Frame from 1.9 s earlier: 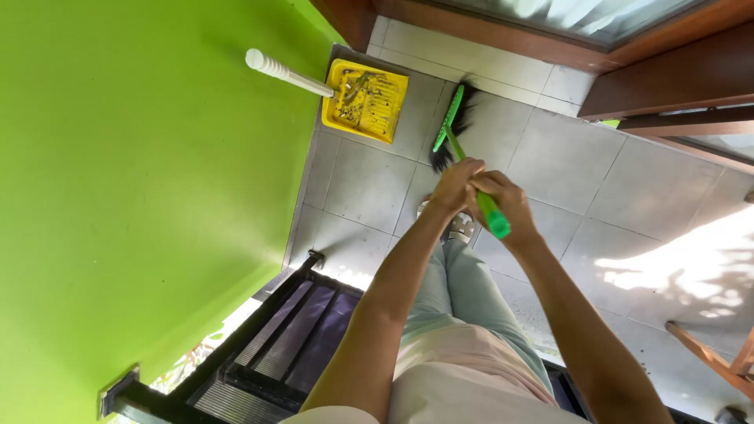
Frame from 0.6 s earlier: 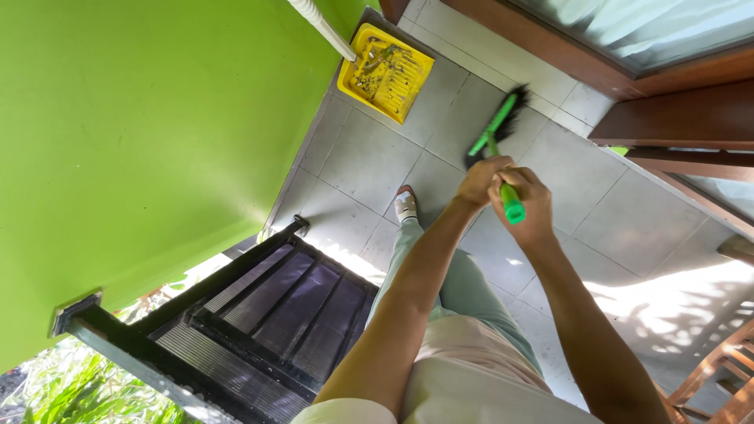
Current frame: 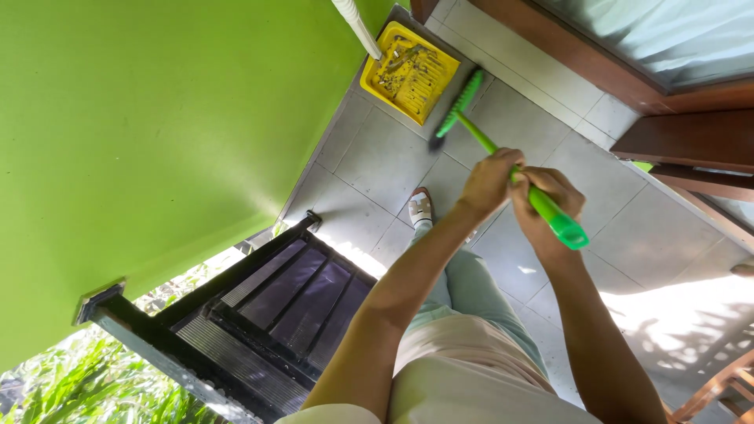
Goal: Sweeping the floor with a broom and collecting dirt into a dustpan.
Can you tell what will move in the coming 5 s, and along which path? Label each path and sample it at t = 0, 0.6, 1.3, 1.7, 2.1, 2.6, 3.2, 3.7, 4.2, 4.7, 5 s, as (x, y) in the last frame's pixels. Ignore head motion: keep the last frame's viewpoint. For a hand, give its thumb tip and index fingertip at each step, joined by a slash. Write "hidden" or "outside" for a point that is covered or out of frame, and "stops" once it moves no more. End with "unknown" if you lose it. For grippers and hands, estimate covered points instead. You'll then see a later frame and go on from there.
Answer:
green broom with black bristles: (487, 143) (439, 127) (462, 130) (431, 131) (451, 124) (439, 108) (450, 111) (478, 102) (426, 108) (475, 115) (432, 106)
left hand: (518, 178)/(519, 169) (455, 155)/(463, 153) (479, 157)/(485, 157) (461, 163)/(465, 155) (469, 152)/(481, 144) (467, 136)/(475, 132) (453, 137)/(466, 138) (499, 135)/(506, 135) (439, 137)/(448, 129) (485, 143)/(498, 142) (449, 138)/(458, 134)
right hand: (522, 172)/(520, 178) (449, 164)/(447, 164) (477, 161)/(473, 163) (459, 164)/(453, 165) (454, 152)/(454, 146) (457, 137)/(453, 135) (439, 150)/(438, 147) (485, 139)/(485, 139) (412, 148)/(413, 142) (469, 151)/(468, 149) (429, 147)/(429, 145)

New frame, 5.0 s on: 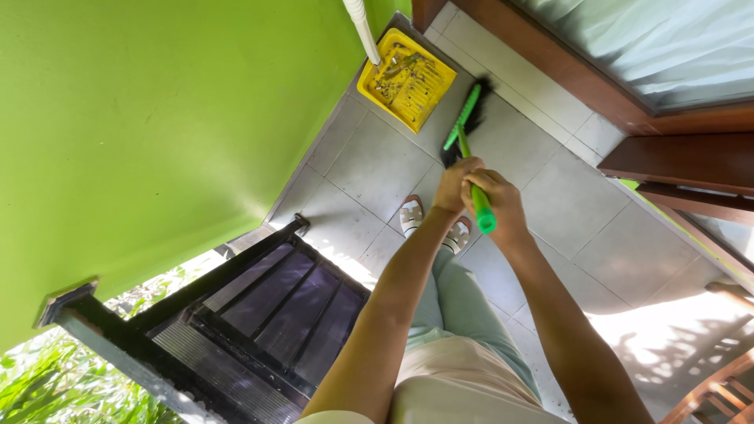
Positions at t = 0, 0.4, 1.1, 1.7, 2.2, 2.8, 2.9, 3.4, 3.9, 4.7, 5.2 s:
green broom with black bristles: (464, 148) (477, 156) (448, 157) (495, 155) (484, 146) (460, 161) (452, 161) (508, 169) (437, 161) (455, 176) (486, 185)
left hand: (476, 176)/(485, 173) (499, 188)/(510, 180) (459, 185)/(471, 182) (512, 176)/(526, 175) (507, 177)/(521, 172) (471, 193)/(482, 189) (470, 190)/(479, 186) (531, 195)/(542, 187) (461, 190)/(469, 182) (470, 203)/(480, 200) (523, 220)/(529, 209)
right hand: (464, 187)/(464, 185) (500, 197)/(499, 197) (457, 199)/(456, 197) (518, 176)/(517, 178) (528, 182)/(525, 180) (477, 198)/(476, 197) (479, 196)/(478, 196) (532, 193)/(530, 195) (468, 195)/(464, 195) (470, 211)/(468, 212) (524, 216)/(520, 216)

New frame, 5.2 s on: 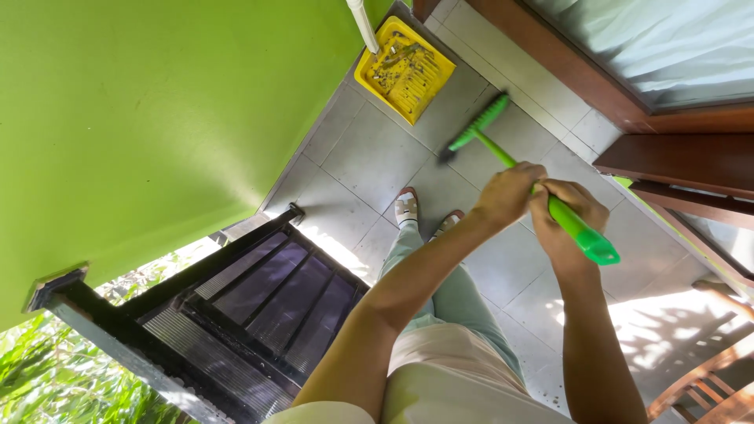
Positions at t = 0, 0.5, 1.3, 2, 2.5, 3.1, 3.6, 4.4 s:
green broom with black bristles: (501, 154) (466, 145) (500, 154) (511, 149) (472, 148) (514, 170) (482, 156) (482, 161)
left hand: (534, 195)/(542, 184) (476, 176)/(486, 173) (518, 187)/(528, 183) (533, 193)/(553, 179) (487, 187)/(498, 180) (525, 205)/(538, 201) (506, 201)/(520, 193) (493, 200)/(508, 192)
right hand: (542, 187)/(538, 187) (474, 183)/(473, 182) (518, 184)/(518, 183) (546, 189)/(544, 187) (501, 193)/(498, 188) (535, 201)/(535, 199) (525, 209)/(520, 207) (514, 211)/(510, 207)

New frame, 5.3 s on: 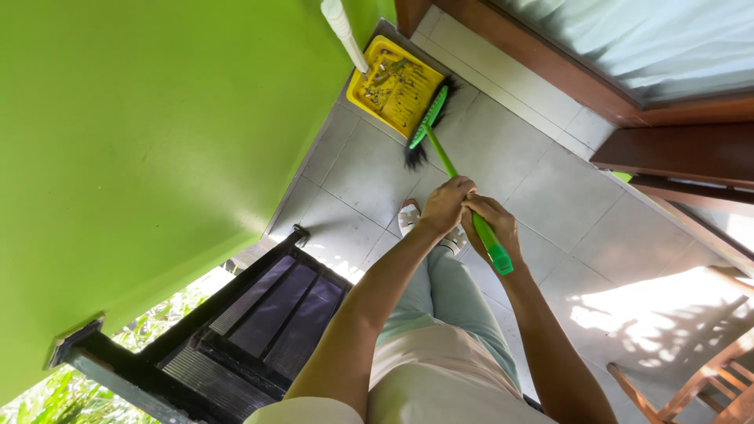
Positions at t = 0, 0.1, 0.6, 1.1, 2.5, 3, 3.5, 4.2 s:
green broom with black bristles: (447, 163) (444, 163) (441, 151) (504, 112) (513, 123) (489, 113) (547, 103) (564, 90)
left hand: (460, 202)/(472, 192) (466, 203)/(477, 192) (469, 179)/(479, 172) (555, 118)/(559, 99) (559, 95)/(561, 83) (527, 93)/(524, 78) (600, 90)/(611, 73) (606, 70)/(609, 46)
right hand: (466, 210)/(463, 207) (472, 208)/(467, 204) (465, 187)/(461, 186) (578, 122)/(572, 122) (595, 95)/(587, 91) (570, 94)/(563, 83) (649, 89)/(647, 83) (663, 47)/(659, 35)

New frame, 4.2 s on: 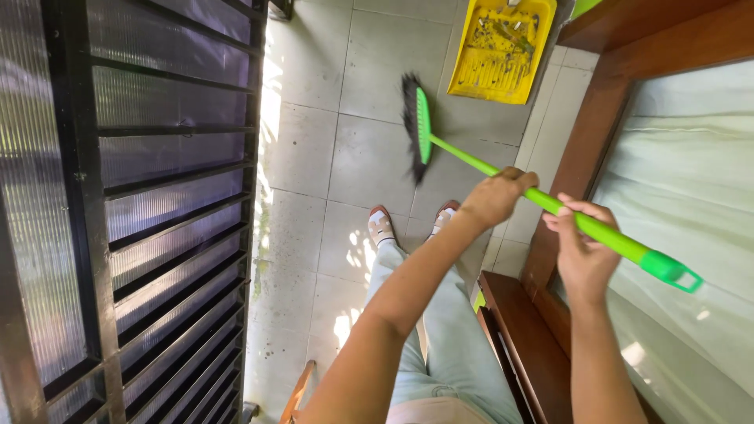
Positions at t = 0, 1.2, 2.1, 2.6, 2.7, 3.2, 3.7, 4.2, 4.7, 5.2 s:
green broom with black bristles: (485, 168) (567, 133) (641, 18) (657, 7) (660, 7) (651, 20) (601, 48) (558, 41) (450, 33) (527, 46)
yellow dustpan with white handle: (502, 48) (502, 48) (502, 48) (502, 48) (502, 48) (472, 31) (379, 16) (370, 10) outside outside
left hand: (510, 194)/(531, 184) (603, 143)/(621, 121) outside outside outside outside outside outside outside outside
right hand: (562, 215)/(572, 205) (667, 125)/(685, 117) outside outside outside outside outside (587, 35)/(582, 32) (472, 37)/(469, 42) (588, 45)/(575, 57)

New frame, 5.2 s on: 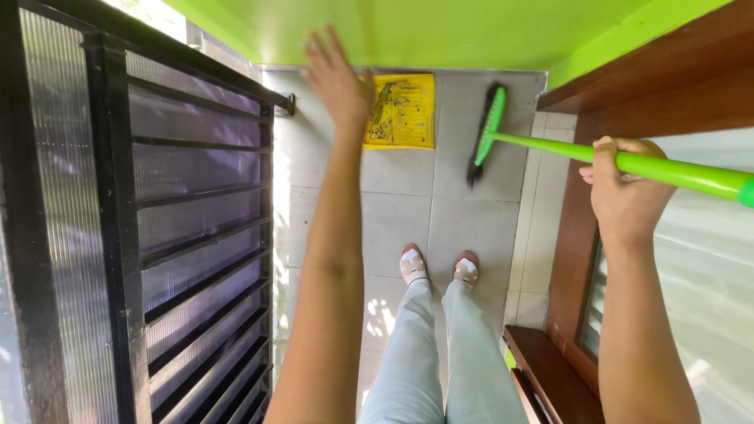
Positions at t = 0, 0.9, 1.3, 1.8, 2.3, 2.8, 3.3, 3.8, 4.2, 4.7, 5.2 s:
green broom with black bristles: (551, 146) (482, 137) (511, 133) (446, 135) (509, 138) (443, 150) (503, 160) (427, 163) (488, 160) (422, 167) (493, 152)
left hand: (365, 71)/(326, 24) (517, 152)/(529, 138) (529, 138)/(537, 130) (474, 145)/(470, 132) (517, 151)/(521, 139) (472, 163)/(472, 154) (519, 170)/(524, 155) (450, 188)/(451, 177) (520, 187)/(523, 171) (454, 188)/(452, 175) (531, 165)/(532, 146)
right hand: (606, 145)/(596, 153) (527, 149)/(538, 131) (528, 136)/(535, 136) (460, 144)/(464, 140) (501, 150)/(502, 149) (461, 170)/(462, 171) (497, 174)/(498, 171) (440, 209)/(436, 203) (501, 192)/(500, 191) (434, 206)/(434, 204) (525, 165)/(528, 158)

